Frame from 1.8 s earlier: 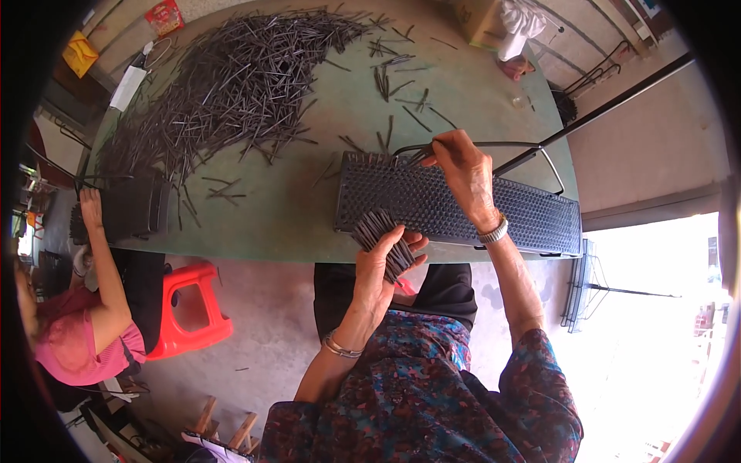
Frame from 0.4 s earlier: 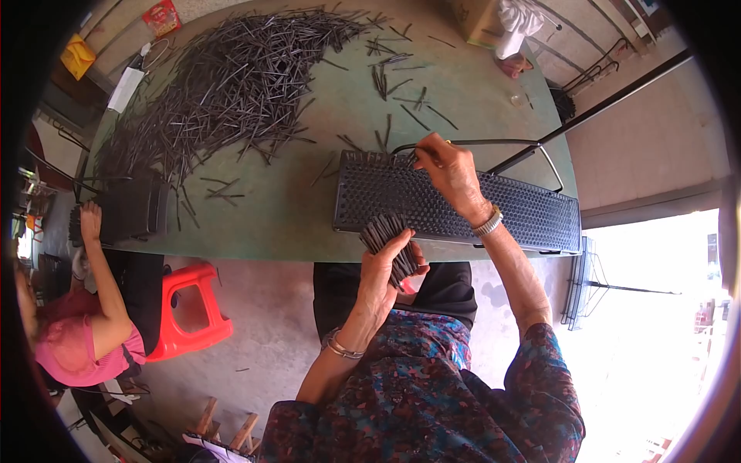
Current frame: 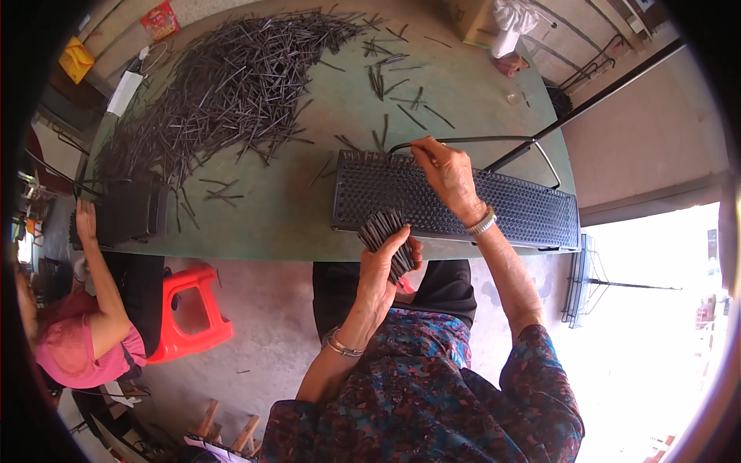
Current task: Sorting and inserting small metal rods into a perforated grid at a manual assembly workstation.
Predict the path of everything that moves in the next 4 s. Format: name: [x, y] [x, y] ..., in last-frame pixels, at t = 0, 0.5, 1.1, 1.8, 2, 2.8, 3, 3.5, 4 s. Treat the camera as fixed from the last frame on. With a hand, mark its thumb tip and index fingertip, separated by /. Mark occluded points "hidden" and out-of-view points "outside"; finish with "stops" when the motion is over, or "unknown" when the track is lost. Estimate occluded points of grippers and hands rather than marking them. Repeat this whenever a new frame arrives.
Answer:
bundle of thin dark rods: [386, 238] [388, 234] [386, 231] [391, 232] [390, 232] [396, 229] stops
thin dark rod: hidden hidden [437, 169] [421, 164] [421, 163] hidden hidden hidden hidden
left hand: [405, 229]/[408, 232] [408, 223]/[413, 227] [404, 220]/[410, 219] [409, 223]/[412, 225] [408, 223]/[410, 225] [416, 221]/[419, 221] [419, 223]/[421, 222] [417, 223]/[424, 218] [419, 224]/[422, 230]
right hand: [417, 152]/[417, 144] [411, 207]/[408, 193] [444, 168]/[443, 168] [435, 157]/[436, 154] [432, 159]/[432, 154] [424, 208]/[419, 206] [427, 207]/[423, 206] [460, 153]/[463, 147] [451, 158]/[452, 153]

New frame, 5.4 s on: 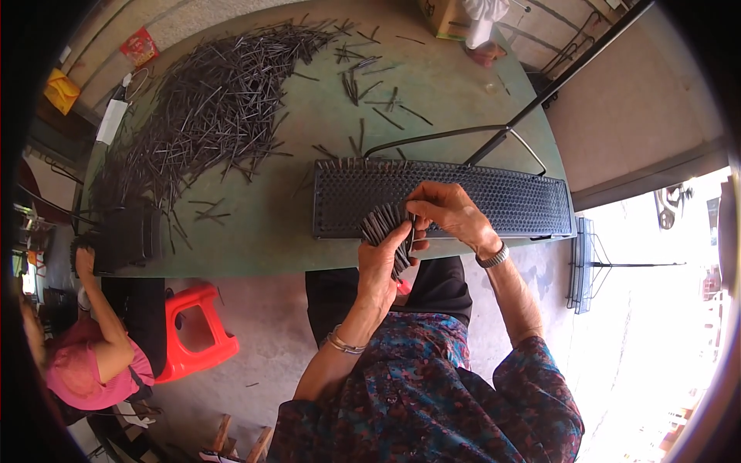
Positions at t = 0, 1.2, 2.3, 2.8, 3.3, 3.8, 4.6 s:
bundle of thin dark rods: [387, 231] [389, 238] [390, 233] [397, 239] [403, 241] [402, 235] [409, 244]
left hand: [407, 221]/[411, 220] [408, 229]/[412, 232] [412, 226]/[415, 226] [414, 227]/[420, 225] [419, 230]/[424, 231] [423, 226]/[427, 226] [425, 234]/[430, 234]
right hand: [412, 205]/[410, 207] [439, 150]/[441, 146] [421, 195]/[420, 192] [460, 159]/[456, 160] [447, 157]/[444, 154] [428, 209]/[425, 204] [467, 155]/[470, 153]

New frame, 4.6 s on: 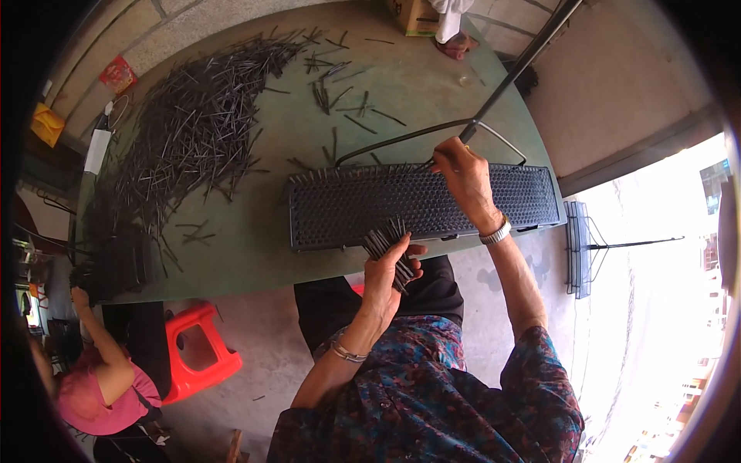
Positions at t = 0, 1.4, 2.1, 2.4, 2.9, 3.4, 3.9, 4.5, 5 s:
bundle of thin dark rods: [389, 249] [397, 240] [395, 244] [396, 245] [394, 239] [399, 241] [400, 240] [395, 246] [409, 252]
thin dark rod: hidden hidden hidden hidden hidden hidden hidden [438, 214] [450, 164]
left hand: [404, 237]/[410, 237] [415, 232]/[419, 233] [408, 233]/[414, 231] [409, 232]/[416, 233] [409, 228]/[417, 233] [419, 231]/[423, 230] [418, 229]/[422, 235] [412, 233]/[416, 234] [419, 238]/[428, 241]
right hand: [440, 154]/[442, 151] [419, 212]/[415, 212] [457, 152]/[455, 150] [457, 152]/[456, 150] [440, 173]/[441, 165] [422, 215]/[418, 212] [425, 213]/[420, 213] [457, 188]/[454, 187] [464, 152]/[465, 147]

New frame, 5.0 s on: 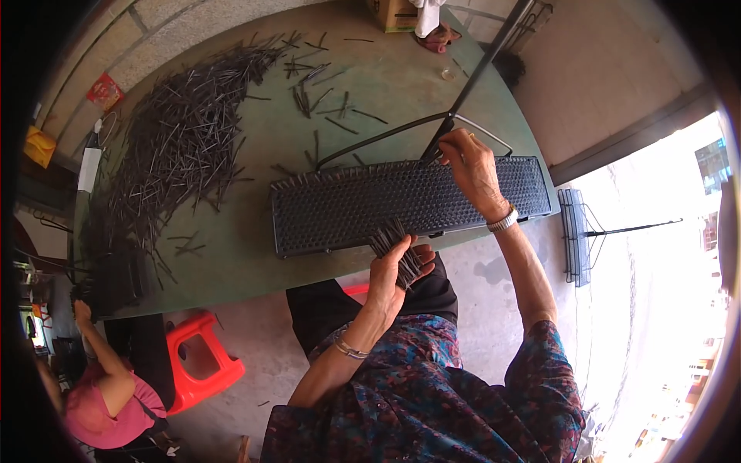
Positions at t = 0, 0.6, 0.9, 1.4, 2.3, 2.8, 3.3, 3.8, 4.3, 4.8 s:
bundle of thin dark rods: [396, 251] [395, 250] [395, 249] [395, 248] [400, 238] [410, 236] [414, 242] [415, 240] [412, 237] [411, 228]
left hand: [405, 237]/[416, 239] [403, 238]/[412, 240] [403, 240]/[411, 239] [406, 240]/[413, 240] [414, 230]/[420, 233] [426, 230]/[431, 233] [423, 228]/[432, 228] [428, 227]/[433, 230] [428, 225]/[431, 227] [429, 221]/[432, 223]
right hand: [446, 146]/[446, 142] [444, 149]/[443, 146] [446, 147]/[444, 144] [436, 152]/[434, 148] [434, 156]/[439, 150] [436, 211]/[430, 208] [473, 154]/[472, 153] [464, 149]/[464, 147] [453, 157]/[452, 152] [450, 170]/[452, 160]

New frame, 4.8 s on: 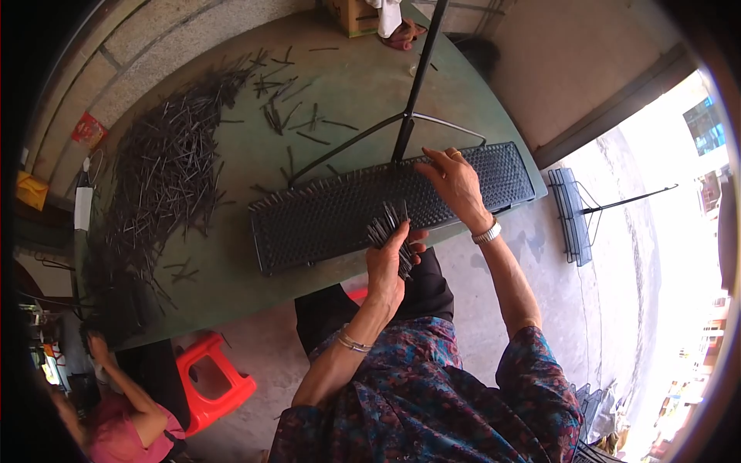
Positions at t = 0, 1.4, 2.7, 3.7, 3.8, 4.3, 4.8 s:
bundle of thin dark rods: [389, 231] [398, 240] [413, 240] [415, 242] [415, 242] [416, 240] [413, 235]
left hand: [405, 222]/[410, 223] [409, 226]/[416, 227] [422, 226]/[431, 226] [429, 231]/[437, 235] [429, 231]/[437, 235] [431, 230]/[437, 234] [426, 223]/[432, 226]
right hand: [422, 168]/[424, 158] [439, 143]/[435, 140] [460, 143]/[458, 142] [448, 140]/[448, 137] [448, 140]/[447, 137] [444, 148]/[442, 143] [445, 150]/[444, 141]

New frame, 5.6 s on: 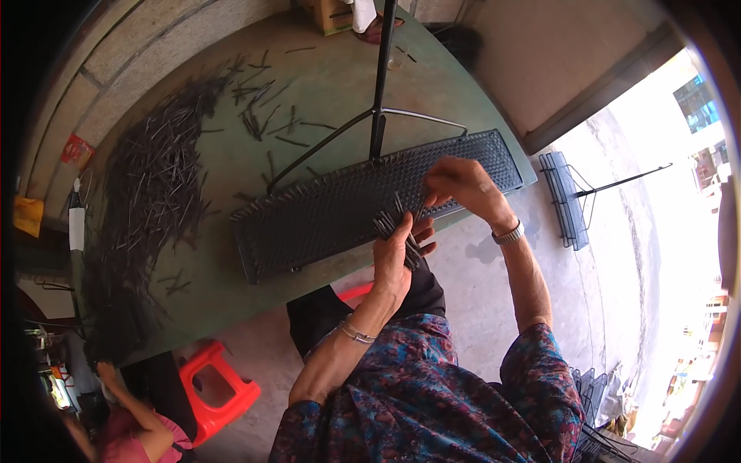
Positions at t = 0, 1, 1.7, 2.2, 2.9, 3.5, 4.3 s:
bundle of thin dark rods: [396, 231] [407, 231] [405, 226] [407, 228] [404, 219] [421, 239] [414, 240]
thin dark rod: [421, 206] [427, 147] hidden hidden hidden hidden hidden
thin dark rod: hidden hidden hidden hidden [451, 171] [441, 142] hidden
left hand: [410, 213]/[419, 212] [419, 216]/[430, 221] [417, 210]/[430, 215] [424, 210]/[432, 215] [404, 188]/[415, 190] [431, 222]/[440, 220] [424, 221]/[435, 226]
right hand: [435, 178]/[430, 180] [442, 137]/[438, 132] [432, 150]/[435, 148] [427, 199]/[425, 200] [469, 145]/[463, 150] [458, 131]/[453, 129] [467, 135]/[466, 131]

